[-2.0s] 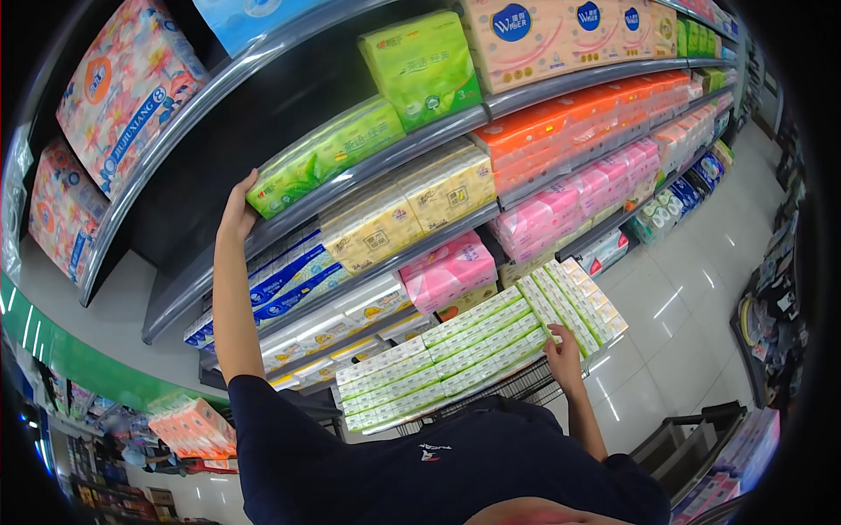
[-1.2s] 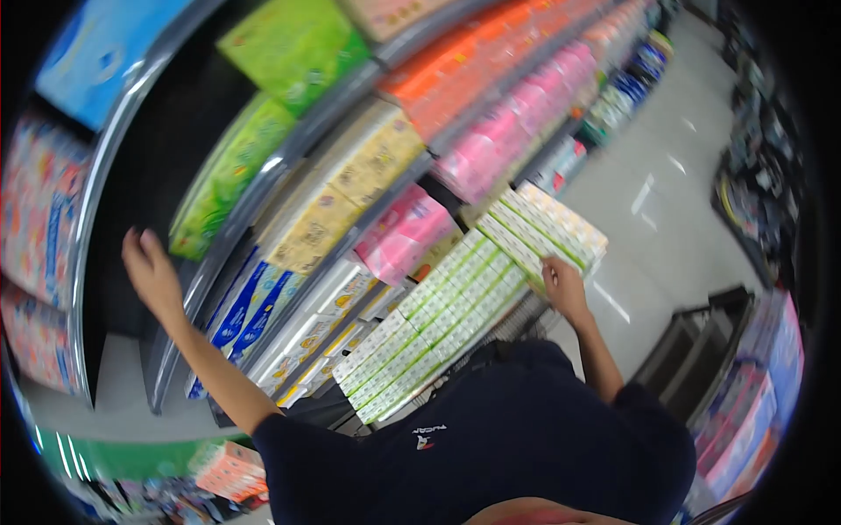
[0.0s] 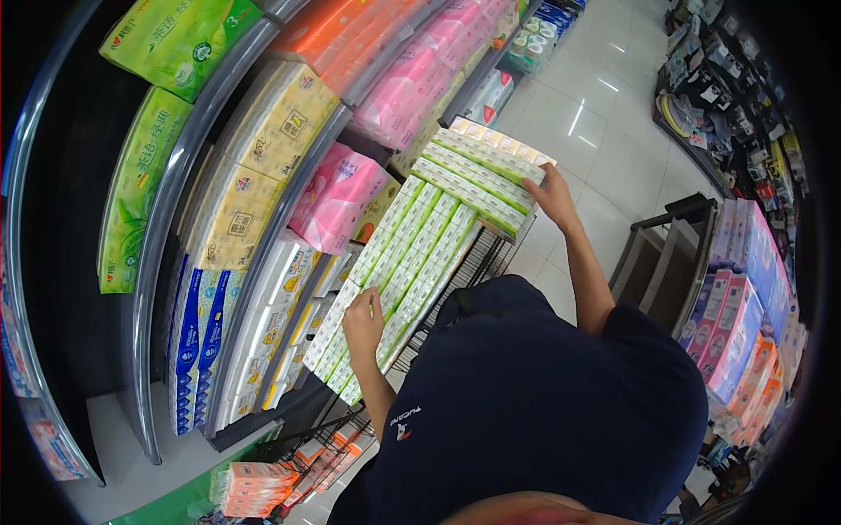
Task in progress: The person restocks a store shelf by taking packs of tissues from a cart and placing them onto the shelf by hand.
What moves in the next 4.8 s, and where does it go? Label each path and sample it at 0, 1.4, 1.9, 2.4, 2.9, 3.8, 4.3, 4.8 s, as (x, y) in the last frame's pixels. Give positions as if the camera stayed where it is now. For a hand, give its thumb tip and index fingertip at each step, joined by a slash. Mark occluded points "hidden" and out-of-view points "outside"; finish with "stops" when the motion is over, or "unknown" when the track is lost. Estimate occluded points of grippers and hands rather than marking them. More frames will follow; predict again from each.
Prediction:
long green tissue pack: (490, 156) (254, 241) (77, 229) (102, 231) (104, 189) stops
left hand: (375, 298)/(374, 292) (223, 301)/(193, 293) (80, 273)/(60, 274) (77, 262)/(93, 252) (70, 206)/(105, 197) (76, 207)/(105, 195) stops
right hand: (524, 181)/(533, 171) (505, 182)/(475, 134) (507, 183)/(490, 161) (500, 185)/(486, 169) (493, 191)/(471, 185) (491, 208)/(473, 193) (478, 212)/(459, 195) (485, 212)/(467, 197)

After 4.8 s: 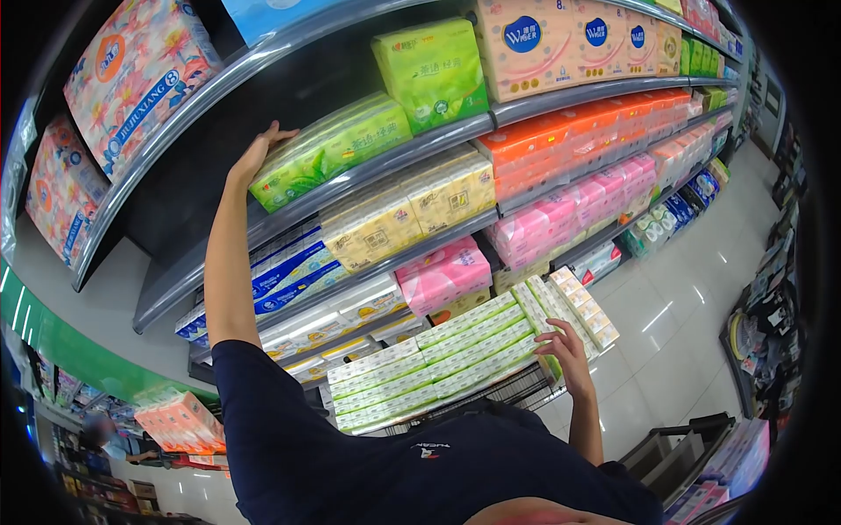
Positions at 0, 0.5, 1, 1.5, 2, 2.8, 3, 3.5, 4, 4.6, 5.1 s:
long green tissue pack: (548, 306) (548, 306) (548, 306) (548, 306) (559, 301) (529, 296) (497, 309) (287, 124) (310, 120) (317, 121) (318, 120)
left hand: (277, 122)/(297, 135) (229, 158)/(262, 153) (241, 153)/(269, 153) (214, 161)/(230, 157) (448, 353)/(445, 341) (496, 316)/(500, 289) (504, 329)/(517, 287) (274, 144)/(272, 109) (305, 121)/(307, 100) (310, 123)/(318, 115) (313, 122)/(321, 113)
right hand: (553, 339)/(547, 323) (552, 335)/(545, 319) (540, 334)/(533, 317) (545, 328)/(541, 314) (555, 343)/(573, 323) (568, 329)/(563, 307) (540, 346)/(535, 315) (591, 309)/(591, 286) (559, 343)/(549, 332) (548, 348)/(543, 334) (542, 353)/(535, 343)

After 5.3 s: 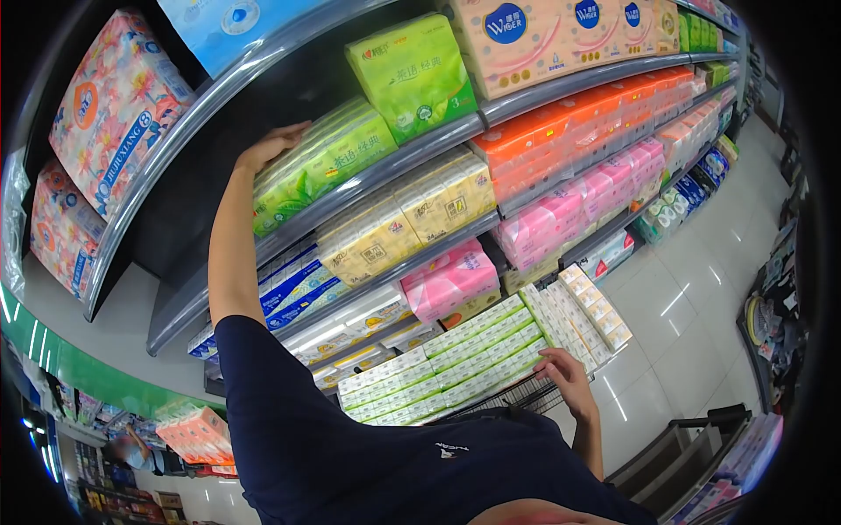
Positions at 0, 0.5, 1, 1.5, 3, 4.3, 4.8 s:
long green tissue pack: (544, 320) (544, 320) (544, 320) (544, 320) (565, 328) (291, 120) (292, 133)
left hand: (302, 137)/(310, 126) (303, 138)/(311, 126) (303, 138)/(310, 125) (230, 142)/(242, 146) (490, 373)/(487, 341) (266, 140)/(258, 130) (242, 163)/(251, 161)
right hand: (546, 366)/(540, 355) (552, 371)/(545, 360) (552, 374)/(546, 362) (549, 376)/(542, 365) (600, 348)/(608, 330) (600, 327)/(612, 301) (571, 330)/(578, 309)

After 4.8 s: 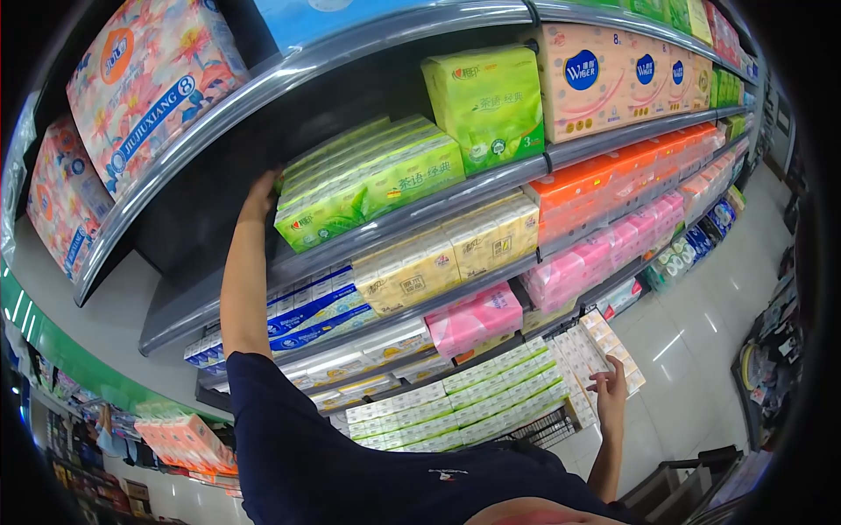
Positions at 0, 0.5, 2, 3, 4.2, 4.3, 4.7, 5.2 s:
long green tissue pack: (514, 413) (514, 413) (514, 413) (529, 412) (549, 382) (487, 344) (293, 137) (326, 112)
left hand: (274, 164)/(284, 164) (291, 166)/(304, 170) (237, 143)/(242, 144) (495, 442)/(496, 413) (491, 404)/(498, 374) (422, 373)/(432, 340) (271, 171)/(263, 134) (310, 129)/(304, 105)
right hand: (599, 376)/(607, 356) (564, 387)/(570, 367) (563, 404)/(567, 387) (555, 413)/(562, 386) (598, 385)/(611, 340) (602, 384)/(611, 338) (582, 385)/(578, 370) (588, 384)/(578, 379)

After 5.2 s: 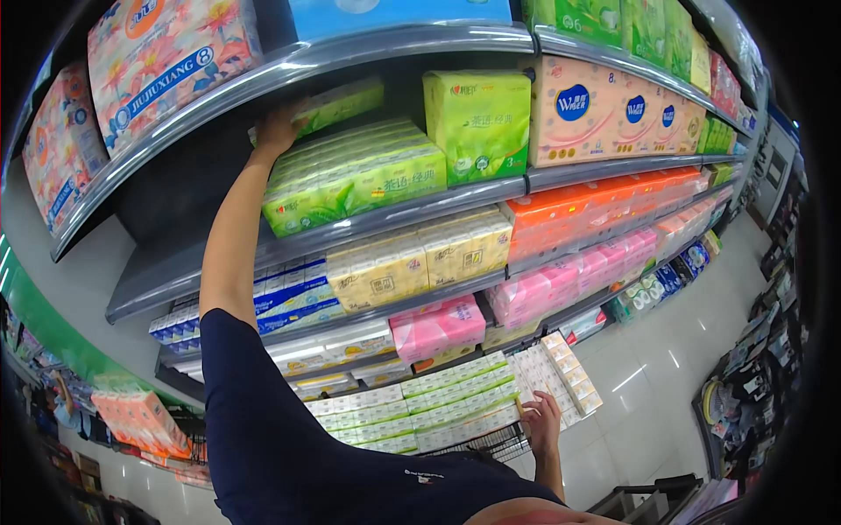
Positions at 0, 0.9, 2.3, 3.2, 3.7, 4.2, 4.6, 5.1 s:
long green tissue pack: (325, 108) (337, 133) (339, 130) (344, 129) (345, 128) (347, 128) hidden hidden
left hand: (306, 122)/(305, 97) (284, 149)/(287, 156) (281, 146)/(290, 150) (318, 124)/(320, 133) (311, 126)/(322, 137) (321, 129)/(329, 135) (266, 96)/(284, 94) (353, 410)/(348, 397)
right hand: (545, 399)/(536, 394) (529, 400)/(521, 395) (532, 410)/(523, 405) (529, 408)/(520, 403) (528, 405)/(519, 400) (523, 401)/(514, 396) (527, 392)/(518, 387) (487, 407)/(489, 385)

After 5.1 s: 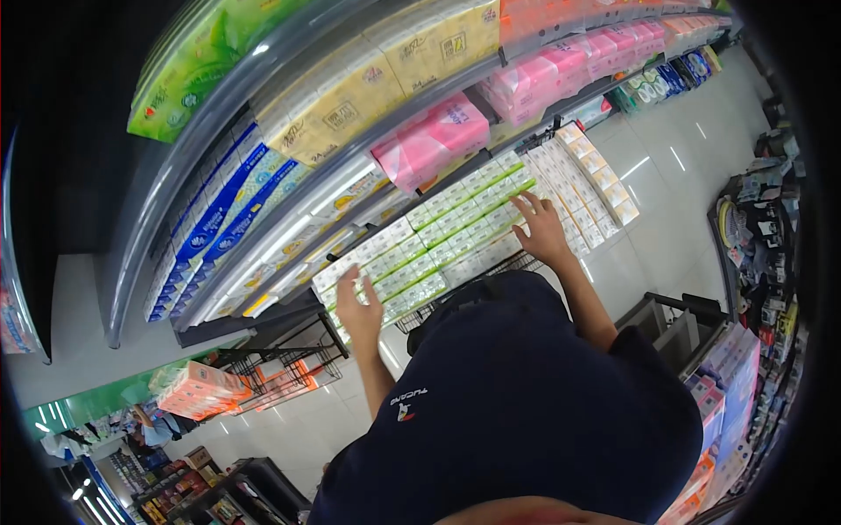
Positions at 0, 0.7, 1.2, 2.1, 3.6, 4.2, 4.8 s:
long green tissue pack: (401, 303) (375, 328) (382, 337) outside outside outside outside
left hand: (366, 281)/(356, 269) (419, 311)/(398, 286) (408, 329)/(401, 308) unknown
right hand: (518, 229)/(514, 202) (495, 254)/(489, 220) (453, 321)/(440, 278) (482, 258)/(477, 226) (510, 259)/(506, 244) (504, 263)/(502, 248) (500, 260)/(497, 246)

